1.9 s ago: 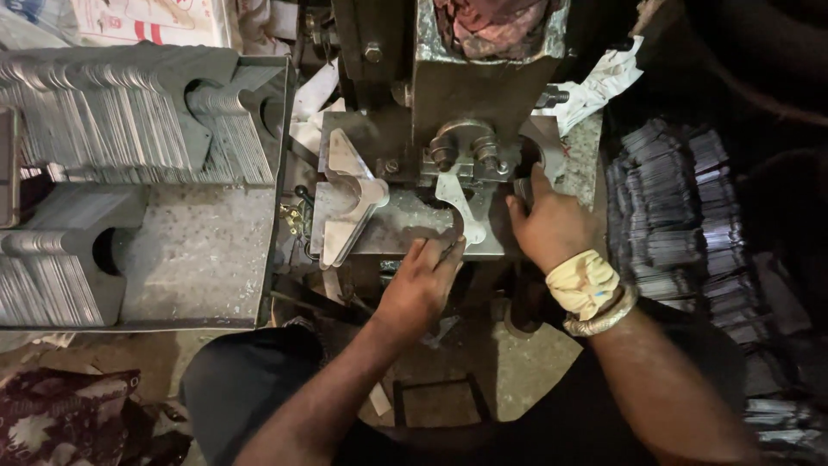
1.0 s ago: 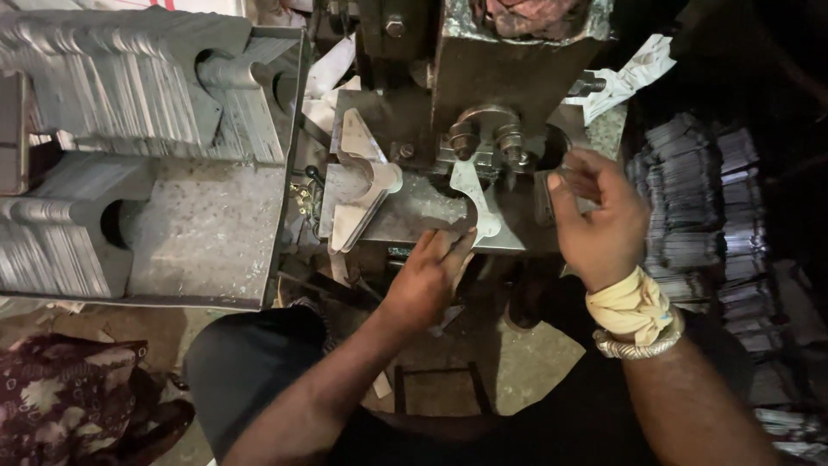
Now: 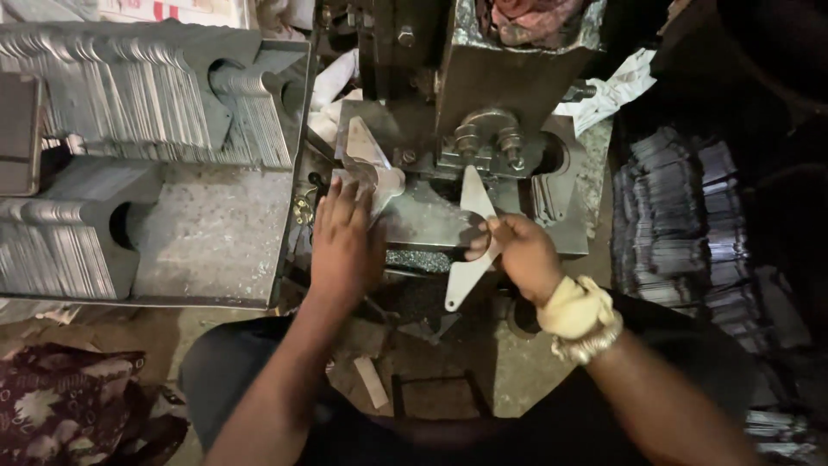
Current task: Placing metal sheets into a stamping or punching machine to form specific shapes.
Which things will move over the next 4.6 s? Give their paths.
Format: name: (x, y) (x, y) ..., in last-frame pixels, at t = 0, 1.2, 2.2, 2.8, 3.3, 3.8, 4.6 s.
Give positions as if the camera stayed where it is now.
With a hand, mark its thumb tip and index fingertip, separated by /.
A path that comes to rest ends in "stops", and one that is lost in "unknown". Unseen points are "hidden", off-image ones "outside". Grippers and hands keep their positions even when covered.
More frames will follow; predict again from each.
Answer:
curved flat metal plate: (485, 233) (598, 219) (582, 186) (582, 186) (582, 186) hidden hidden
curved flat metal plate: (384, 183) (492, 216) (482, 206) (480, 222) (485, 223) (596, 212) (587, 177)
curved flat metal plate: hidden (400, 177) (400, 177) (389, 180) (428, 201) (491, 211) (486, 215)
left hand: (385, 222)/(366, 186) (464, 267)/(480, 237) (472, 267)/(480, 240) (378, 220)/(369, 189) (398, 245)/(406, 211) (471, 264)/(477, 231) (466, 270)/(474, 245)
right hand: (488, 223)/(476, 231) (613, 199)/(606, 196) (500, 250)/(483, 215) (482, 204)/(470, 214) (485, 203)/(471, 214) (604, 197)/(596, 194) (533, 221)/(522, 200)

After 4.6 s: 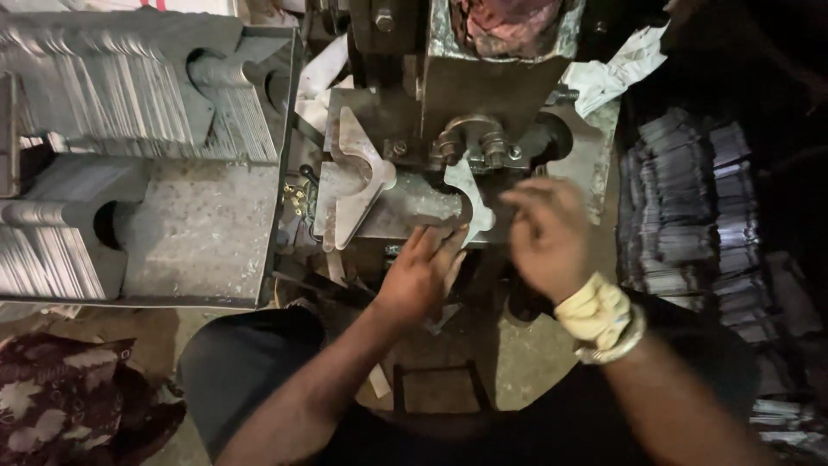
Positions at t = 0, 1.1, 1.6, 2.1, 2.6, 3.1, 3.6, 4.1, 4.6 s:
curved flat metal plate: (476, 207) (471, 208) (477, 225) (600, 148) (580, 167) stops
curved flat metal plate: (378, 175) (381, 171) (425, 208) (476, 206) (480, 212) (475, 211) (475, 219) (478, 209) (480, 213)
curved flat metal plate: hidden hidden (382, 174) (382, 174) (382, 174) (382, 174) (382, 174) (382, 164) (437, 214)
left hand: (458, 264)/(466, 238) (364, 213)/(361, 182) (438, 272)/(446, 246) (463, 258)/(465, 222) (465, 262)/(468, 227) (460, 274)/(463, 243) (371, 217)/(360, 184) (372, 208)/(371, 177) (460, 274)/(473, 239)
right hand: (526, 212)/(514, 191) (479, 190)/(466, 198) (493, 208)/(484, 211) (607, 132)/(604, 132) (610, 116)/(590, 128) (487, 268)/(490, 220) (483, 205)/(471, 212) (481, 191)/(469, 198) (492, 194)/(484, 205)

